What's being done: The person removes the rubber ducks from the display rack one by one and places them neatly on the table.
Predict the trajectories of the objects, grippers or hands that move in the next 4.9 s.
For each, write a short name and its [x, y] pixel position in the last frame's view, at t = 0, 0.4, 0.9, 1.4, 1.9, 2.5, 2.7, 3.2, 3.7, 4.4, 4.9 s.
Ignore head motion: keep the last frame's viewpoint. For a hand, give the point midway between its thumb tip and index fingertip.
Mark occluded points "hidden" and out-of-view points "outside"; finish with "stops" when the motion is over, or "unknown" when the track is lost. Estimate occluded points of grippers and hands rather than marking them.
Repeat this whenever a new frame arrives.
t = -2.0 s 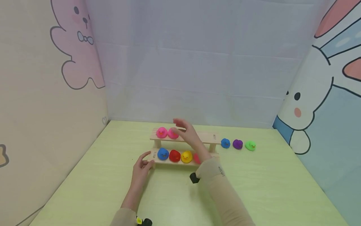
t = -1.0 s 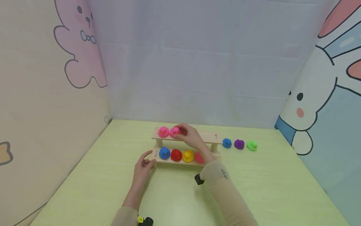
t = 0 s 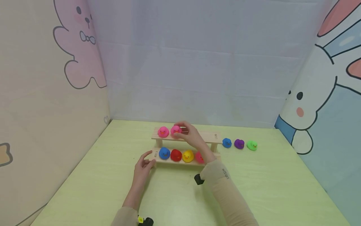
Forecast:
pink rubber duck: [176, 131] [176, 131] [176, 131] [176, 131] [176, 132] [184, 132] [190, 133] [201, 134] [213, 135] [231, 139] [231, 150]
right hand: [173, 130] [174, 130] [173, 130] [173, 130] [173, 130] [182, 131] [187, 132] [199, 133] [211, 135] [230, 138] [230, 148]

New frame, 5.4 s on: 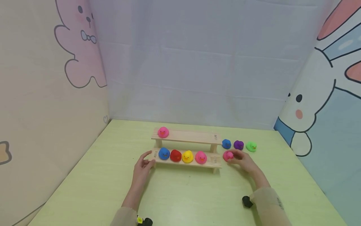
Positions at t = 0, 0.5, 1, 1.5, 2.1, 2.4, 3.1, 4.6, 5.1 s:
right hand: [226, 156] [227, 156] [226, 155] [227, 155] [229, 148] [228, 136] [194, 126] [160, 132] [162, 132]

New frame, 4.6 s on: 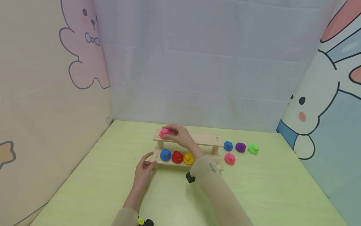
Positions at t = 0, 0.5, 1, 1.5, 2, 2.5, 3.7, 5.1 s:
pink rubber duck: [165, 134] [163, 135] [163, 134] [168, 133] [170, 133] [170, 133] [170, 131] [227, 138]
right hand: [162, 133] [163, 133] [158, 133] [164, 133] [166, 132] [167, 132] [169, 130] [226, 137]

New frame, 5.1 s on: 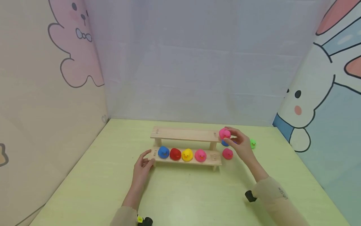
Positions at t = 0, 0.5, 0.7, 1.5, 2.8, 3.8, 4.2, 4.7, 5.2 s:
pink rubber duck: [225, 134] [239, 143] [241, 147] [242, 155] stops
right hand: [224, 134] [237, 142] [240, 145] [241, 153] [240, 153] [240, 153] [240, 153] [241, 152] [239, 143]

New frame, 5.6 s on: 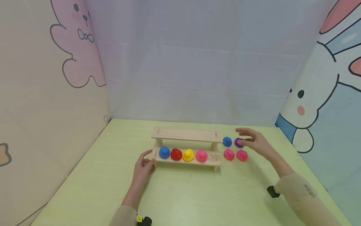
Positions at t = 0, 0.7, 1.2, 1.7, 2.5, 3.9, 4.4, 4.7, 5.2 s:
pink rubber duck: [201, 156] [201, 156] [201, 156] [201, 156] [201, 156] [215, 147] [228, 143] [236, 143] [249, 145]
right hand: [236, 135] [221, 136] [210, 143] [202, 151] [199, 156] [214, 147] [227, 143] [235, 143] [248, 144]

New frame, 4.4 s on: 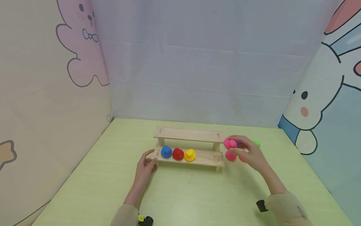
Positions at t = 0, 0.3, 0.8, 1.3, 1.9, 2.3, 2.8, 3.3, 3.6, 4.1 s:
pink rubber duck: [230, 144] [238, 144] [252, 146] [257, 152] [257, 158] [256, 158] [259, 157] stops
right hand: [229, 144] [237, 143] [250, 145] [256, 151] [258, 156] stops

